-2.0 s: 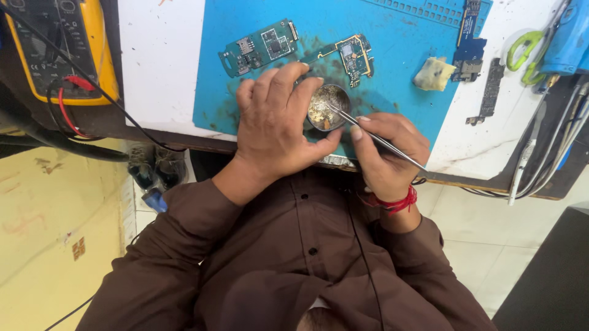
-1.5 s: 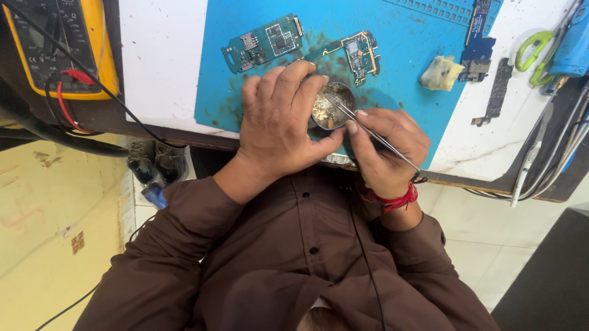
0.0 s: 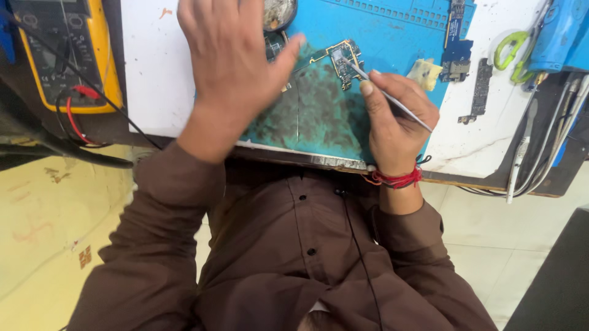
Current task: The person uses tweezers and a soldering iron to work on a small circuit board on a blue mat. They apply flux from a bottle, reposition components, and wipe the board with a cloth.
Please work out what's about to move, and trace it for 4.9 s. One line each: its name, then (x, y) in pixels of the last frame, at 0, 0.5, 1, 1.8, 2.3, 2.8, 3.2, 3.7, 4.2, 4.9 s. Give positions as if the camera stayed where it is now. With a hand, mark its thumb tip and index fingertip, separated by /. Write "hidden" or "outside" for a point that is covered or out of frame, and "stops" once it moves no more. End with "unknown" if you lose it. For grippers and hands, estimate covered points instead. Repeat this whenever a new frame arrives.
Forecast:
metal tweezers: (390, 97) (383, 102) (366, 119) (357, 119) (355, 118) stops
left hand: (296, 48)/outside (310, 95)/(295, 76) stops
right hand: (368, 87)/(376, 76) (363, 93)/(370, 83) (351, 99)/(356, 91) (346, 104)/(347, 95) (345, 104)/(354, 98) (345, 105)/(348, 96) (343, 111)/(342, 98) (343, 113)/(341, 100) (343, 112)/(342, 100) (344, 108)/(343, 98)

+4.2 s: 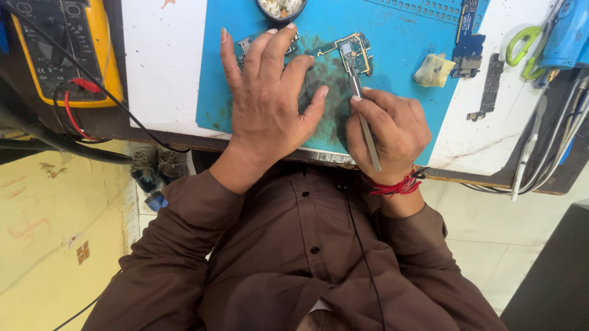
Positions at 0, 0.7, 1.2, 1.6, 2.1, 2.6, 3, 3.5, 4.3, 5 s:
metal tweezers: (364, 118) (365, 116) (367, 114) (391, 103) stops
left hand: (321, 91)/(304, 68) (322, 91)/(305, 68) (321, 91)/(304, 68) (340, 99)/(326, 73) (341, 100)/(336, 76) stops
right hand: (355, 110)/(356, 98) (357, 106)/(357, 96) (357, 104)/(362, 95) (373, 95)/(384, 82) stops

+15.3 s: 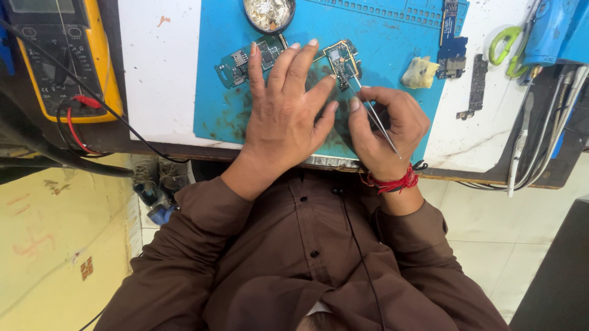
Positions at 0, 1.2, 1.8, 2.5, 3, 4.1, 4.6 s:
metal tweezers: (373, 109) (374, 110) (372, 107) (371, 108) (369, 108) (135, 202) (124, 195)
left hand: (336, 106)/(330, 81) (336, 106)/(330, 81) (337, 106)/(330, 82) (336, 107)/(330, 82) (336, 107)/(330, 82) (188, 183)/(161, 172) (162, 179)/(130, 173)

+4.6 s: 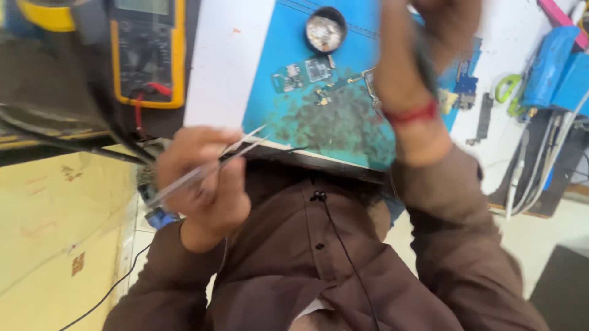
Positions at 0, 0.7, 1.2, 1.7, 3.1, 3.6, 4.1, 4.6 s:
metal tweezers: (207, 166) (333, 99) (335, 103) (338, 105) stops
left hand: (238, 157)/(217, 148) (358, 99)/(356, 91) stops

